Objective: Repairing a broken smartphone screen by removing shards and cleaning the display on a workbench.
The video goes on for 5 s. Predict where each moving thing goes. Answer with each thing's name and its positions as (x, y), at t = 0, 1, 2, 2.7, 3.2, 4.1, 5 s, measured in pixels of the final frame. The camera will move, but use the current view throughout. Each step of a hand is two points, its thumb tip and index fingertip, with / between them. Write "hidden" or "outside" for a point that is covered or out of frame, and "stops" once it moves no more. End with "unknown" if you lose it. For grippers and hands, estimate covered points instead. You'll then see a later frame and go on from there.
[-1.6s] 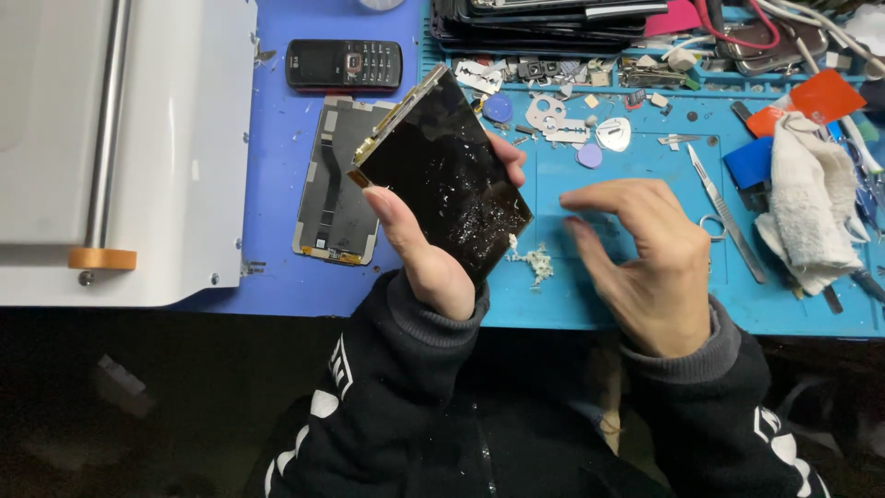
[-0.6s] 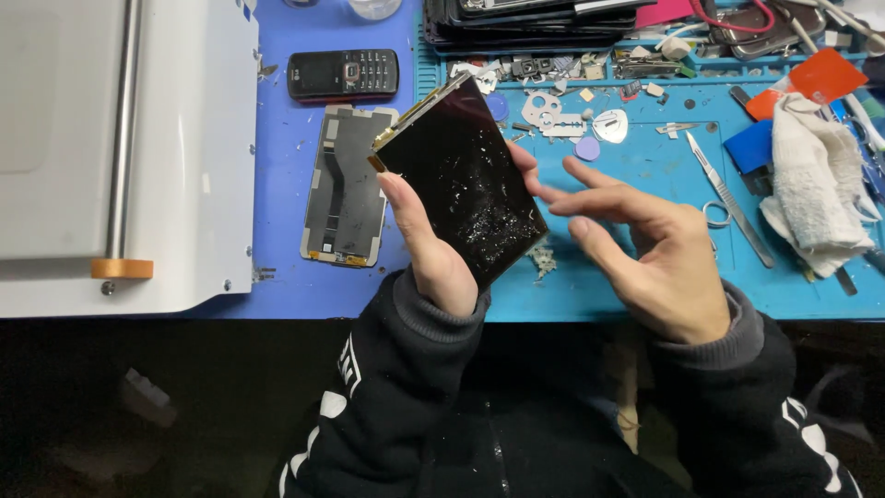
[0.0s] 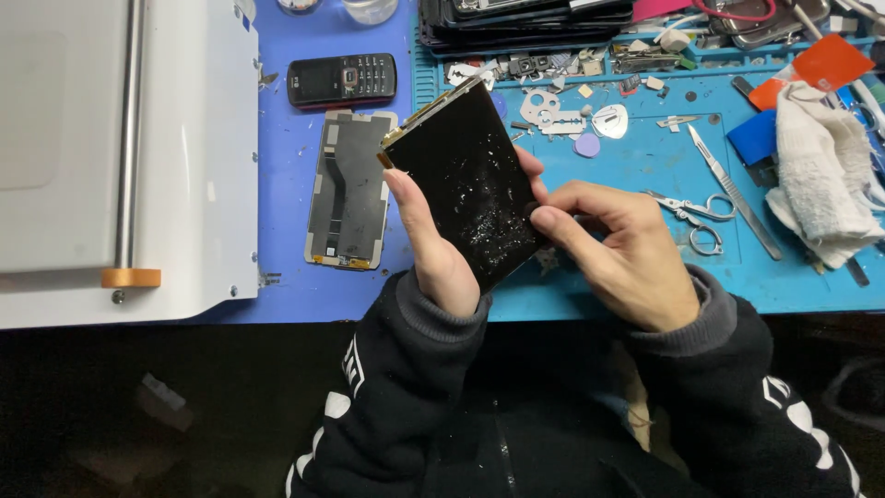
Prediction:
black smartphone display panel: (466, 183) (446, 182) (429, 189) (420, 196) (427, 193) (436, 190) (444, 190)
left hand: (380, 181)/(514, 151) (361, 199)/(487, 145) (337, 204)/(472, 154) (328, 226)/(445, 148) (337, 218)/(471, 153) (343, 207)/(481, 165) (351, 194)/(486, 160)
right hand: (541, 221)/(536, 223) (527, 181)/(520, 231) (512, 209)/(502, 217) (509, 218)/(507, 220) (512, 213)/(511, 224) (527, 219)/(519, 222) (518, 202)/(501, 224)

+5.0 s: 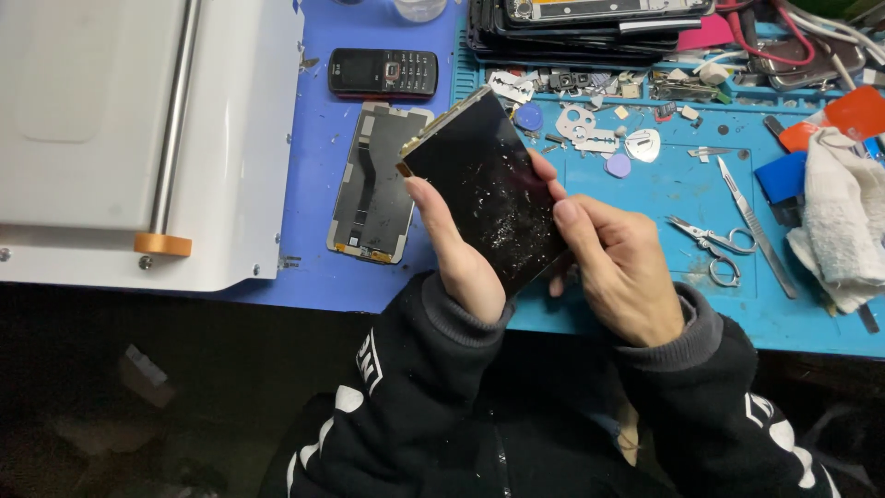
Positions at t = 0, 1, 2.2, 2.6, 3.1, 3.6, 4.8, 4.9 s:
black smartphone display panel: (489, 191) (510, 201) (502, 199) (487, 195) (477, 187) (489, 190) (506, 194) (503, 194)
left hand: (400, 185)/(540, 165) (437, 208)/(561, 155) (428, 201)/(542, 160) (405, 199)/(516, 152) (386, 181)/(511, 142) (399, 188)/(539, 165) (420, 185)/(546, 140) (418, 182)/(533, 134)
right hand: (560, 211)/(538, 231) (533, 249)/(535, 168) (540, 240)/(538, 184) (568, 203)/(550, 211) (596, 203)/(558, 194) (525, 289)/(542, 191) (626, 190)/(630, 139) (614, 197)/(619, 145)

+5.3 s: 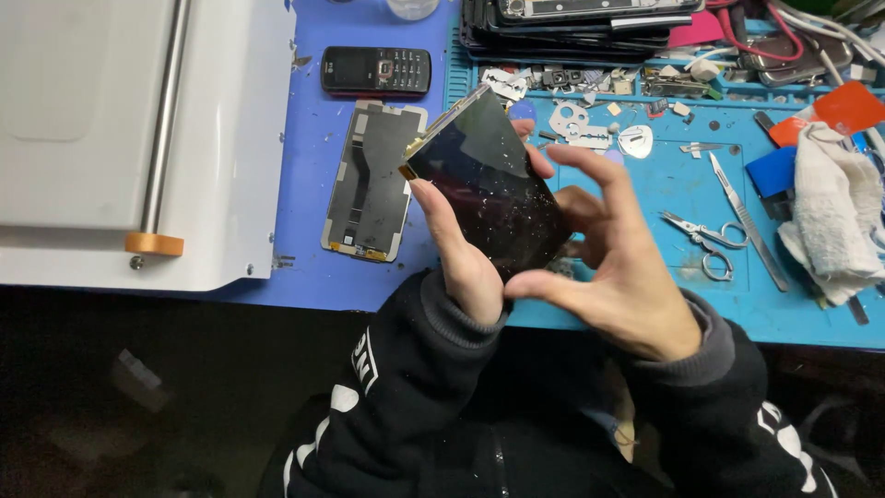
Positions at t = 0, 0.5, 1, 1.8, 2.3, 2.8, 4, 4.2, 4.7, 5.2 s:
black smartphone display panel: (489, 190) (496, 190) (500, 196) (513, 195) (536, 196) (552, 226) (456, 199) (559, 241) (464, 194) (481, 197)
left hand: (407, 188)/(513, 132) (418, 194)/(513, 131) (419, 193)/(521, 124) (448, 196)/(564, 167) (490, 225)/(545, 127) (507, 226)/(560, 132) (355, 216)/(451, 113) (505, 232)/(576, 145) (371, 194)/(479, 122) (395, 199)/(503, 124)
right hand: (510, 298)/(549, 154) (521, 284)/(551, 156) (591, 189)/(587, 141) (533, 247)/(574, 126) (516, 231)/(558, 116) (572, 171)/(582, 104) (554, 287)/(575, 149) (579, 203)/(585, 124) (649, 194)/(633, 259) (598, 208)/(602, 170)

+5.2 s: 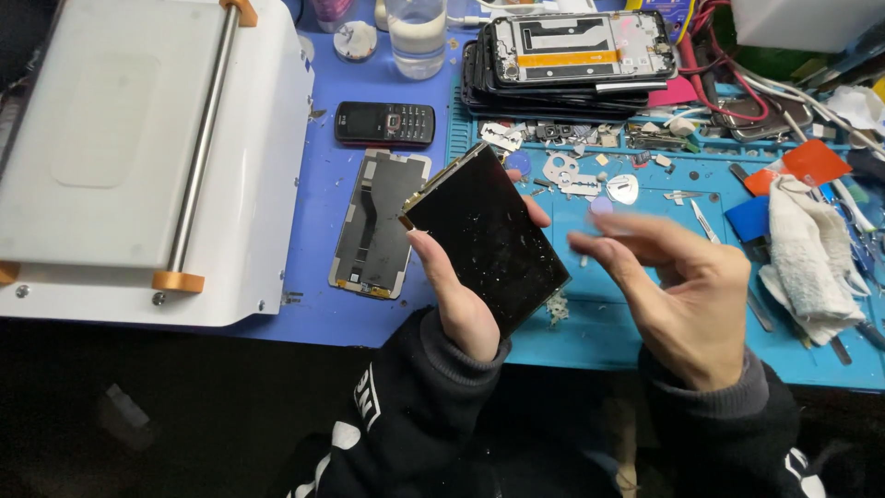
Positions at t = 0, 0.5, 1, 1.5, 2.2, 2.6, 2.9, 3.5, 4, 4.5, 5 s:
black smartphone display panel: (485, 238) (513, 251) (515, 258) (478, 243) (504, 249) (488, 237) (470, 235) (529, 246) (547, 253) (539, 259) (551, 258)
left hand: (406, 239)/(505, 172) (443, 243)/(524, 196) (444, 246)/(544, 185) (390, 241)/(486, 169) (423, 240)/(536, 181) (413, 249)/(505, 175) (388, 240)/(492, 175) (444, 235)/(579, 237) (467, 240)/(582, 236) (468, 225)/(596, 248) (494, 232)/(574, 218)
right hand: (593, 250)/(596, 215) (552, 251)/(559, 267) (565, 259)/(569, 266) (593, 275)/(596, 277) (558, 261)/(558, 268) (543, 290)/(548, 250) (602, 223)/(572, 222) (513, 350)/(564, 154) (515, 295)/(582, 134) (634, 186)/(619, 150) (516, 289)/(597, 126)

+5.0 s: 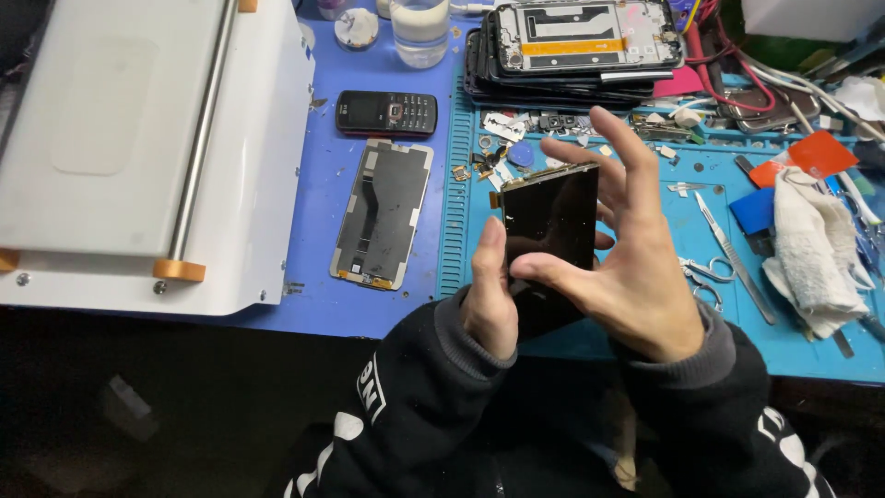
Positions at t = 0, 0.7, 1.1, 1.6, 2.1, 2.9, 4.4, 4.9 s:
black smartphone display panel: (550, 249) (551, 246) (557, 249) (549, 243) (537, 234) (517, 234) (544, 250) (539, 246)
left hand: (494, 224)/(574, 209) (454, 248)/(570, 222) (471, 260)/(576, 257) (461, 259)/(587, 250) (448, 264)/(565, 220) (421, 246)/(560, 215) (469, 236)/(591, 239) (471, 224)/(582, 228)
right hand: (515, 280)/(597, 116) (513, 304)/(581, 116) (513, 246)/(586, 113) (509, 266)/(608, 106) (497, 283)/(569, 128) (539, 274)/(618, 115) (563, 267)/(637, 95) (571, 252)/(624, 119)

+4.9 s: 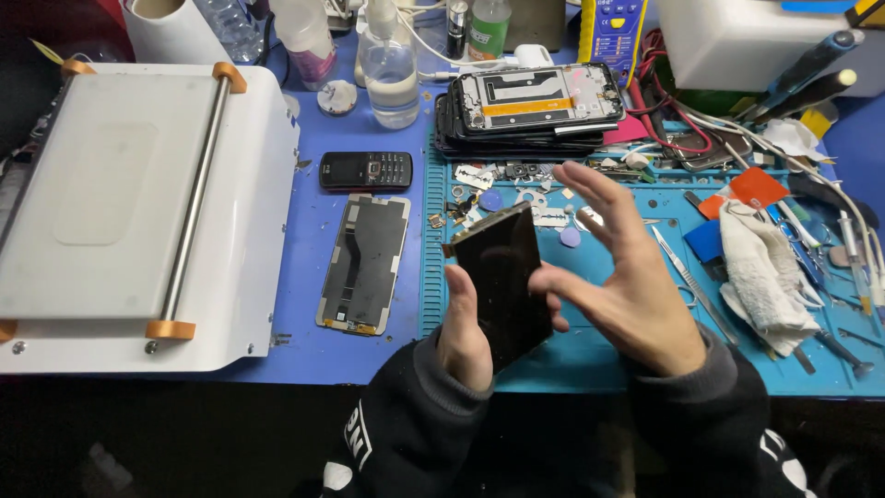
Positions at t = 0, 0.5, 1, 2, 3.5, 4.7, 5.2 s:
black smartphone display panel: (503, 286) (515, 296) (517, 297) (519, 294) (517, 291) (520, 299) (425, 271)
left hand: (440, 270)/(543, 268) (447, 269)/(559, 276) (450, 271)/(558, 266) (456, 273)/(552, 250) (450, 253)/(563, 243) (458, 258)/(563, 257) (342, 283)/(458, 227)
right hand: (533, 290)/(566, 172) (572, 231)/(565, 243) (586, 211)/(568, 221) (572, 230)/(581, 183) (574, 237)/(578, 195) (566, 210)/(550, 204) (629, 213)/(637, 190)

